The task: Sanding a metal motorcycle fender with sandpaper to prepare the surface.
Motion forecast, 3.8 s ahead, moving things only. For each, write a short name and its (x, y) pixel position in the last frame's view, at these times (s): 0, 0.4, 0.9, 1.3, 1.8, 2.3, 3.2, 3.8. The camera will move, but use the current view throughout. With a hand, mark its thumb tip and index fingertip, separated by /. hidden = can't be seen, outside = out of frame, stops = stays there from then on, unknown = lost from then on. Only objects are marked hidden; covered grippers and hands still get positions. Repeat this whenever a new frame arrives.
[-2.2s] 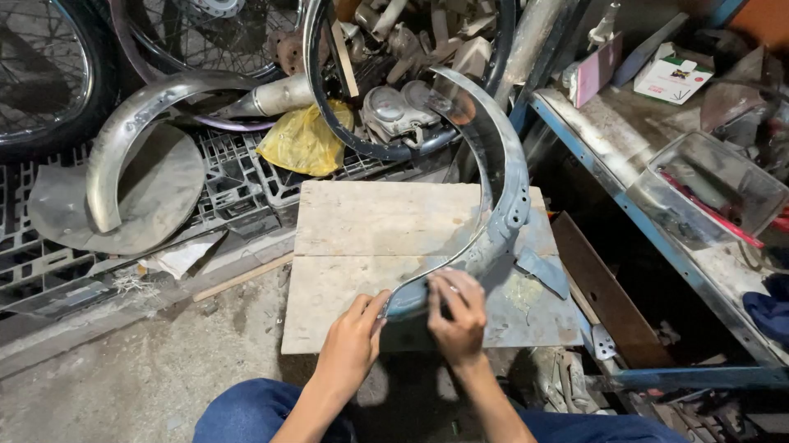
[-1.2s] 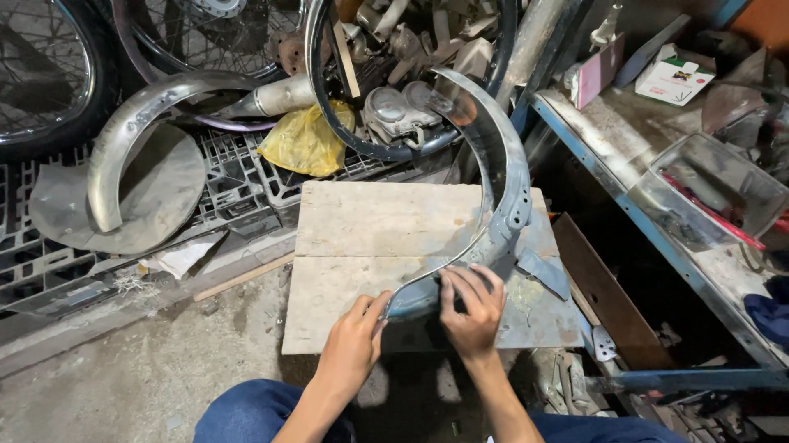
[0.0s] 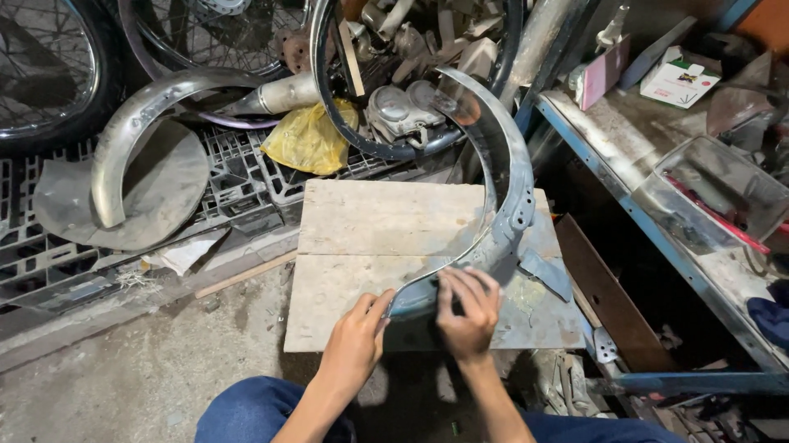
small piece of sandpaper: (445, 281) (453, 277) (444, 281) (428, 288) (423, 289) (422, 288) (444, 278) (442, 277)
right hand: (441, 280)/(441, 274) (449, 277)/(448, 270) (439, 279)/(440, 274) (422, 292)/(423, 285) (417, 293)/(418, 285) (416, 293)/(416, 284) (444, 282)/(441, 273) (441, 280)/(439, 272)

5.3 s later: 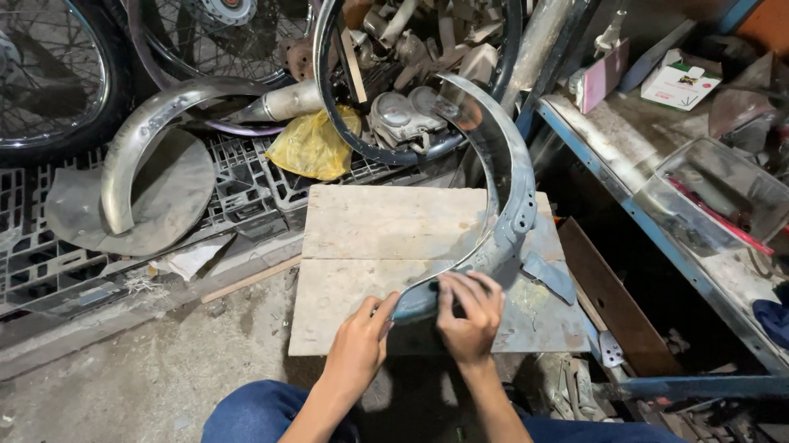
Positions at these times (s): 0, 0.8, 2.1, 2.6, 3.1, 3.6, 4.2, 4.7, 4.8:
small piece of sandpaper: (445, 283) (432, 290) (430, 290) (428, 290) (460, 282) (441, 290) (431, 292) (434, 293) (443, 292)
right hand: (441, 283)/(441, 279) (427, 289)/(428, 286) (425, 292)/(427, 286) (423, 294)/(424, 287) (456, 282)/(456, 273) (438, 293)/(433, 283) (427, 304)/(425, 286) (434, 299)/(430, 283) (435, 287)/(440, 277)

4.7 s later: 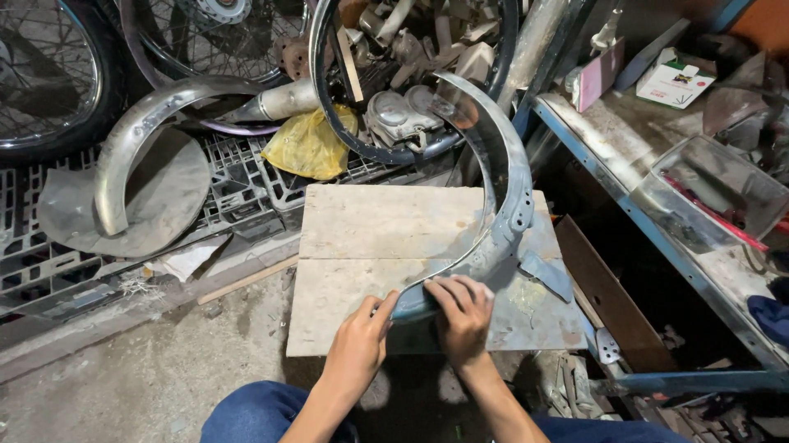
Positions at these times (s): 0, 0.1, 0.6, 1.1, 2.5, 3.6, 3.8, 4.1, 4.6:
small piece of sandpaper: (433, 289) (442, 288) (438, 287) (436, 286) (427, 289) (408, 297) (431, 287) (407, 297) (403, 297)
right hand: (432, 296)/(429, 280) (434, 283)/(438, 273) (430, 289)/(434, 278) (428, 289)/(433, 279) (426, 301)/(424, 283) (404, 308)/(404, 291) (424, 291)/(427, 281) (406, 303)/(403, 289) (401, 307)/(399, 292)

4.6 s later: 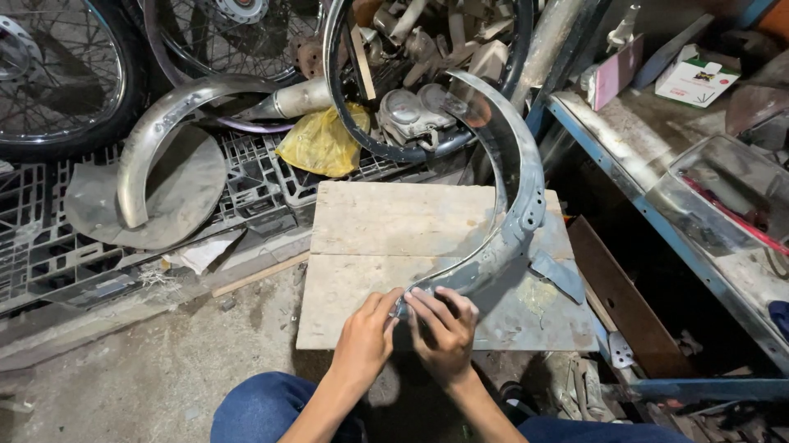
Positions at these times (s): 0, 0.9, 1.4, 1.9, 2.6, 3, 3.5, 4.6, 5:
small piece of sandpaper: (412, 299) (429, 292) (432, 291) (436, 287) (417, 299) (440, 287) (446, 283) (443, 284) (437, 292)
right hand: (410, 309)/(408, 293) (423, 296)/(425, 287) (425, 296)/(427, 287) (429, 293)/(433, 284) (413, 306)/(414, 293) (434, 292)/(437, 282) (441, 288)/(443, 280) (441, 292)/(442, 278) (431, 293)/(433, 284)

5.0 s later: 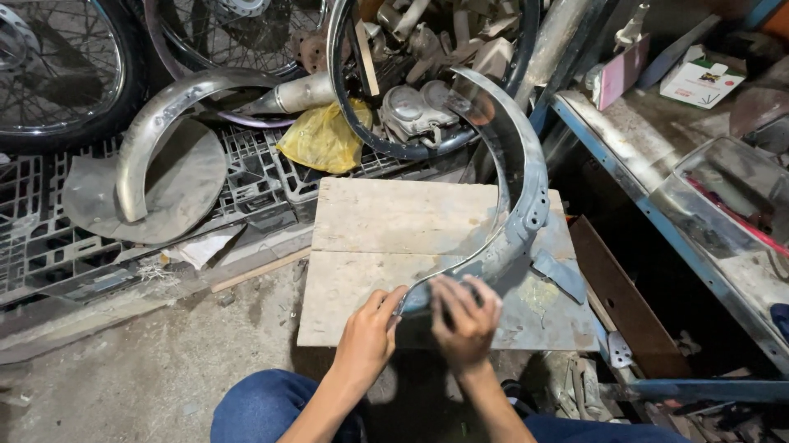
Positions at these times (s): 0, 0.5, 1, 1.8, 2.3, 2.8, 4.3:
small piece of sandpaper: (438, 289) (427, 291) (421, 294) (446, 282) (442, 284) (437, 289) (422, 291)
right hand: (431, 290)/(434, 282) (422, 294)/(425, 286) (418, 297)/(419, 288) (445, 290)/(444, 276) (439, 288)/(440, 278) (430, 292)/(435, 284) (418, 297)/(419, 285)

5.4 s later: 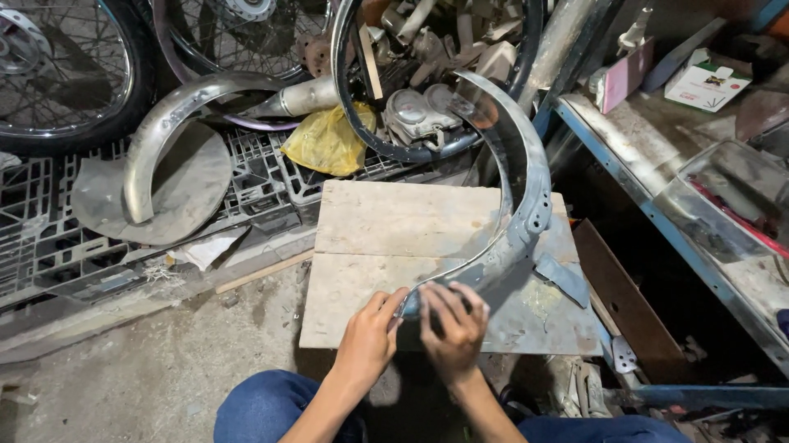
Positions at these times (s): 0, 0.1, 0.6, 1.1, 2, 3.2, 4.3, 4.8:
small piece of sandpaper: (425, 293) (422, 296) (421, 295) (424, 294) (457, 282) (437, 289) (435, 291) (465, 282)
right hand: (422, 297)/(425, 288) (419, 300)/(421, 290) (420, 301)/(420, 289) (423, 301)/(423, 288) (455, 286)/(458, 277) (431, 293)/(436, 284) (429, 292)/(432, 284) (460, 284)/(461, 274)

